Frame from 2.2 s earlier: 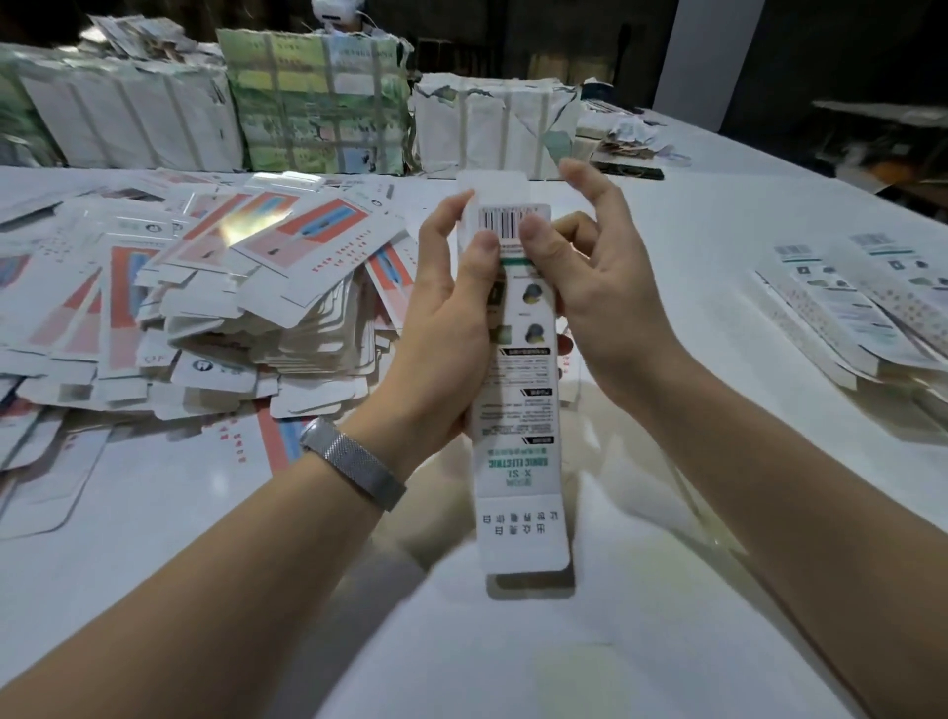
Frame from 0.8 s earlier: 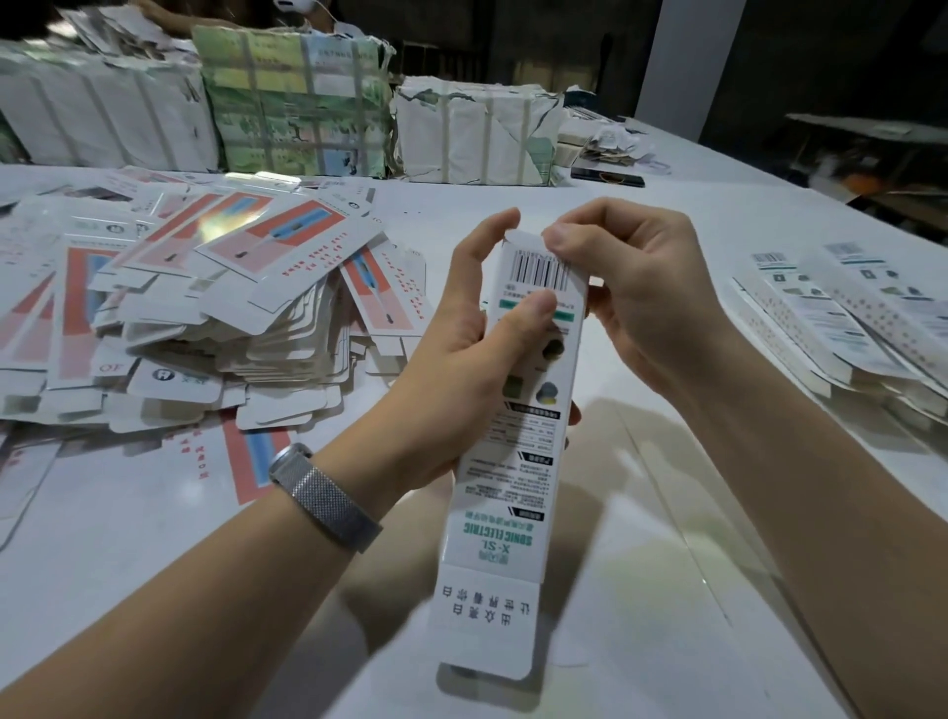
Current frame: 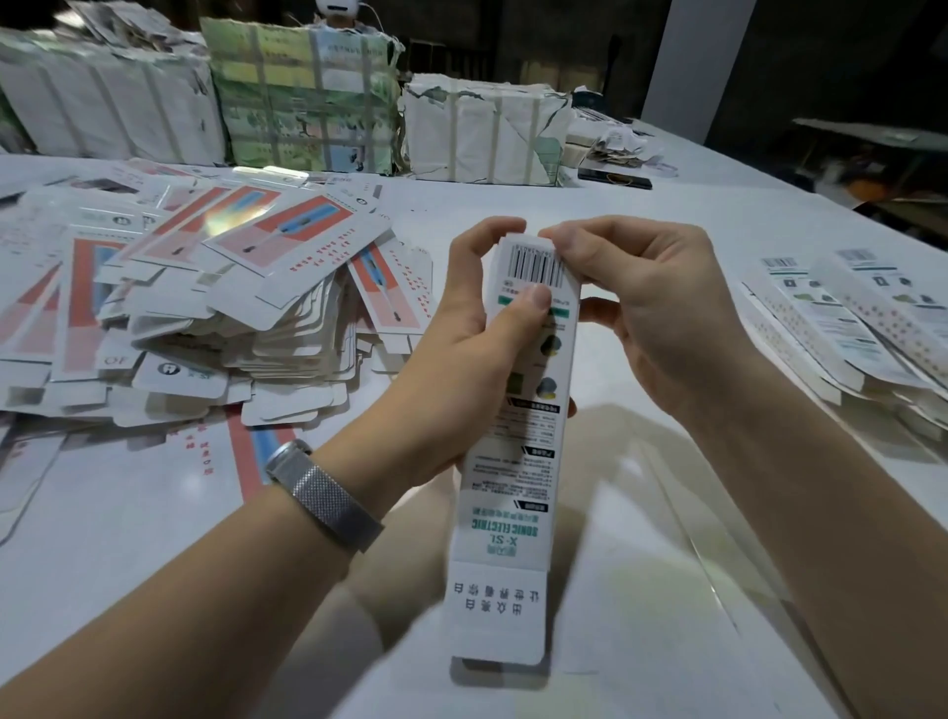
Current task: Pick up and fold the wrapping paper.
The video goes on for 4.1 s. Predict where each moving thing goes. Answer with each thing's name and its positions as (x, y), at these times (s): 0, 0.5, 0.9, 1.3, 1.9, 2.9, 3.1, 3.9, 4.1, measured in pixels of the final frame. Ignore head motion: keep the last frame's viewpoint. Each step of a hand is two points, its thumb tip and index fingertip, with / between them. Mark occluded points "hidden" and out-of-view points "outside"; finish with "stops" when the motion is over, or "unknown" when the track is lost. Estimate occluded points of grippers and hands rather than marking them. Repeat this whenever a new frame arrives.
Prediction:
white printed toothbrush carton: (515, 437) (516, 423) (576, 376) (860, 364) (872, 354) stops
white printed toothbrush carton: (385, 289) (385, 289) (385, 289) (385, 289) (385, 289) (520, 294) (533, 311) (514, 354) (502, 386)
left hand: (539, 295)/(530, 232) (526, 272)/(512, 241) (528, 269)/(494, 169) (541, 300)/(554, 242) (515, 360)/(472, 298) (499, 293)/(513, 268) (512, 345)/(524, 311) (559, 283)/(535, 260) (547, 333)/(525, 269)
right hand: (558, 229)/(543, 253) (542, 235)/(523, 251) (493, 316)/(505, 216) (808, 300)/(785, 280) (624, 241)/(613, 230) (629, 214)/(624, 190) (592, 223)/(611, 163) (587, 213)/(599, 156) (591, 259)/(567, 183)

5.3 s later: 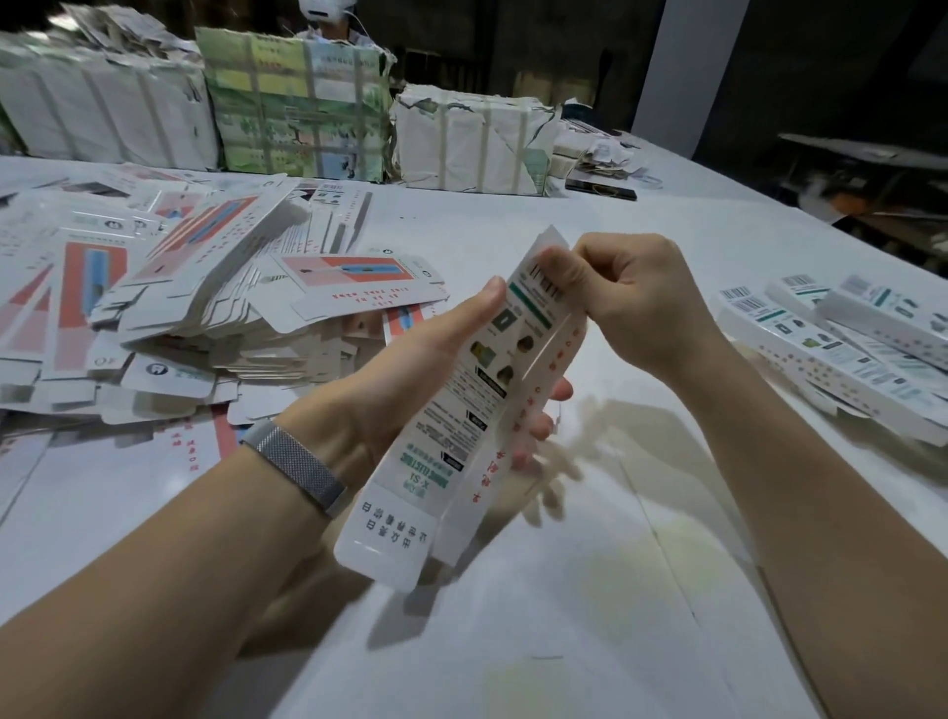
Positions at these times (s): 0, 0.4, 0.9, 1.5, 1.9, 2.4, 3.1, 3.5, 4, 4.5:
white printed toothbrush carton: (474, 408) (469, 417) (471, 424) (475, 415) (505, 424) (504, 428) (512, 449) (504, 458) (490, 452) (486, 448)
left hand: (504, 281)/(568, 333) (495, 293)/(551, 332) (502, 288)/(555, 328) (532, 296)/(575, 333) (503, 310)/(486, 247) (481, 317)/(484, 258) (522, 322)/(503, 237) (524, 326)/(516, 250) (497, 307)/(502, 267) (485, 301)/(491, 267)
right hand: (547, 242)/(555, 299) (520, 275)/(549, 314) (530, 285)/(526, 297) (536, 284)/(565, 316) (539, 252)/(563, 244) (529, 256)/(502, 283) (540, 278)/(531, 274) (544, 277)/(546, 291) (547, 272)/(515, 277) (540, 268)/(501, 275)

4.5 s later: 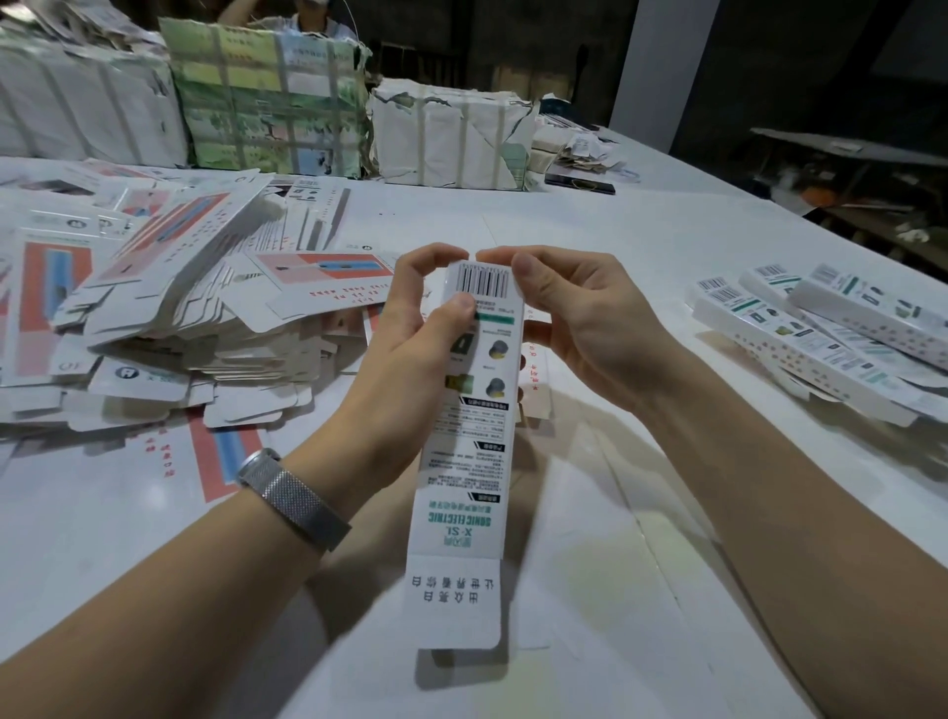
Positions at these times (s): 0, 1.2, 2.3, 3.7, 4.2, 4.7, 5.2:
white printed toothbrush carton: (468, 442) (758, 378) (768, 374) stops
white printed toothbrush carton: (323, 280) (323, 280) (511, 333) (496, 428) (474, 431) (474, 432) (483, 455)
left hand: (465, 295)/(470, 260) (441, 318)/(476, 295) (474, 356)/(484, 285) (505, 308)/(473, 233) (456, 310)/(474, 271) (458, 308)/(454, 243) (487, 319)/(482, 241)
right hand: (519, 261)/(481, 268) (707, 339)/(700, 311) (545, 250)/(578, 172) (525, 245)/(556, 263) (491, 261)/(504, 247) (501, 272)/(503, 243) (506, 268)/(502, 272)

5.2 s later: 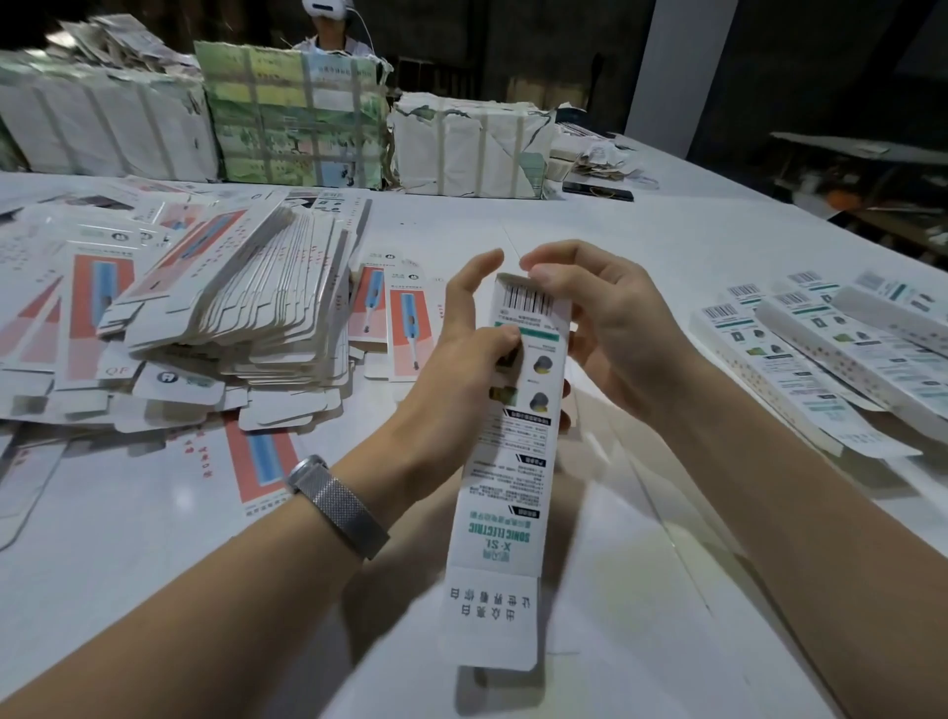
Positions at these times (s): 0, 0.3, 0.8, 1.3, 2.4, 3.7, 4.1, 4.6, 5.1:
white printed toothbrush carton: (511, 460) (511, 464) (502, 461) (502, 471) (599, 404) (806, 392) stops
white printed toothbrush carton: (537, 377) (537, 377) (537, 377) (537, 377) (537, 377) (555, 312) (559, 298) (517, 332) (521, 360)
left hand: (514, 326)/(508, 249) (527, 315)/(523, 257) (521, 313)/(522, 254) (519, 311)/(533, 250) (509, 299)/(508, 249) (483, 331)/(482, 258) (486, 350)/(508, 302) (484, 271)/(560, 308) (536, 349)/(500, 249)
right hand: (531, 275)/(527, 279) (530, 279)/(527, 287) (547, 255)/(532, 285) (568, 256)/(541, 286) (507, 325)/(520, 236) (606, 240)/(625, 204) (608, 245)/(638, 204) (549, 269)/(562, 200) (545, 246)/(520, 219)

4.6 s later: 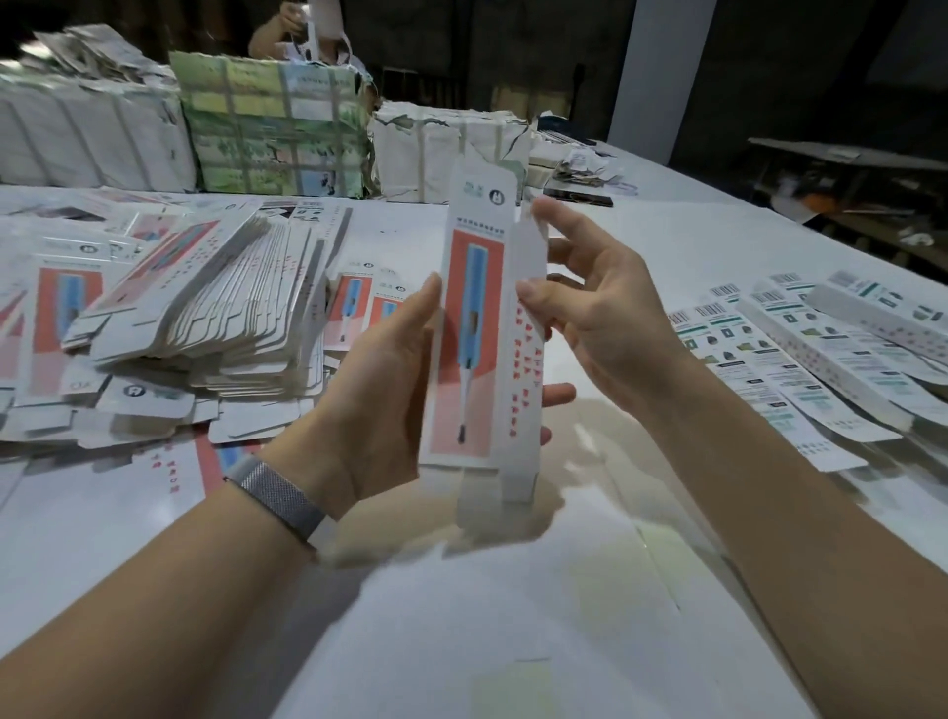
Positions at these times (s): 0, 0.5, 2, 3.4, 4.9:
white printed toothbrush carton: (486, 338) (491, 365) (485, 423) (503, 454) (472, 479)
left hand: (451, 278)/(528, 313) (505, 355)/(471, 256) (493, 341)/(519, 315) (485, 333)/(471, 257) (504, 353)/(507, 275)
right hand: (520, 275)/(531, 208) (513, 253)/(489, 226) (544, 258)/(571, 299) (510, 292)/(521, 240) (529, 288)/(518, 286)

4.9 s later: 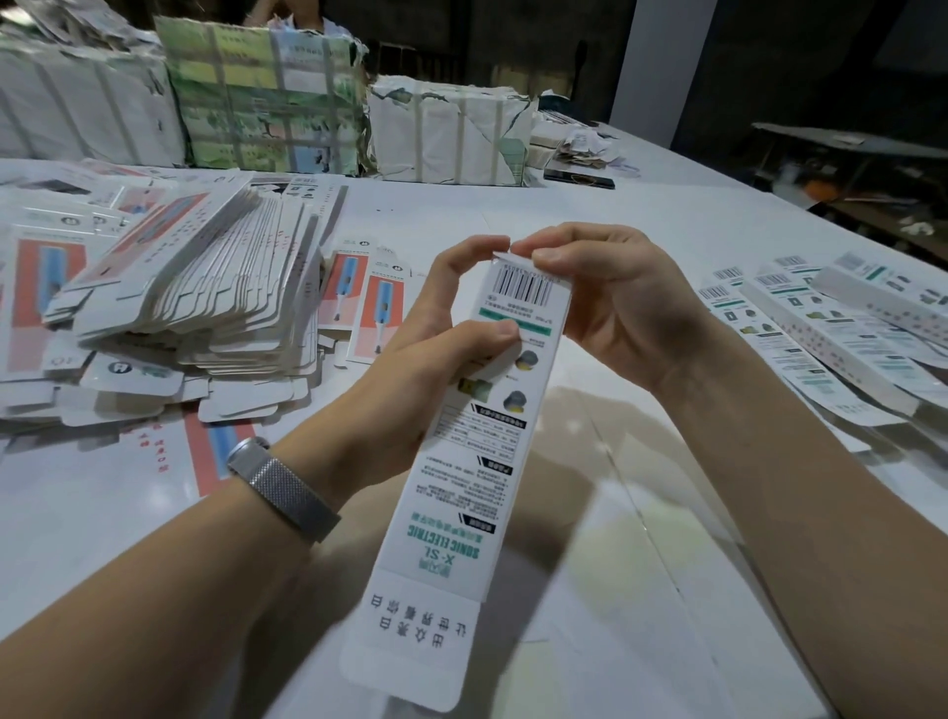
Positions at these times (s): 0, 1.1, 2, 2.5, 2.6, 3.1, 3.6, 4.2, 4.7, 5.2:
white printed toothbrush carton: (471, 460) (478, 451) (497, 409) (520, 405) (526, 411) (656, 348) (745, 362) stops
white printed toothbrush carton: (381, 314) (381, 314) (381, 314) (381, 314) (381, 314) (381, 314) (383, 306) (466, 242) (465, 354) (469, 378)
left hand: (505, 331)/(509, 249) (515, 326)/(497, 256) (477, 273)/(456, 234) (470, 274)/(475, 223) (491, 272)/(474, 216) (499, 311)/(510, 250) (445, 361)/(415, 313) (428, 297)/(453, 237) (477, 320)/(495, 254) (469, 270)/(522, 269)
right hand: (531, 263)/(520, 260) (507, 255)/(500, 276) (484, 243)/(471, 224) (449, 324)/(524, 182) (452, 333)/(536, 179) (556, 254)/(576, 180) (709, 265)/(678, 231) (502, 264)/(512, 225) (495, 265)/(491, 193) (503, 237)/(536, 260)

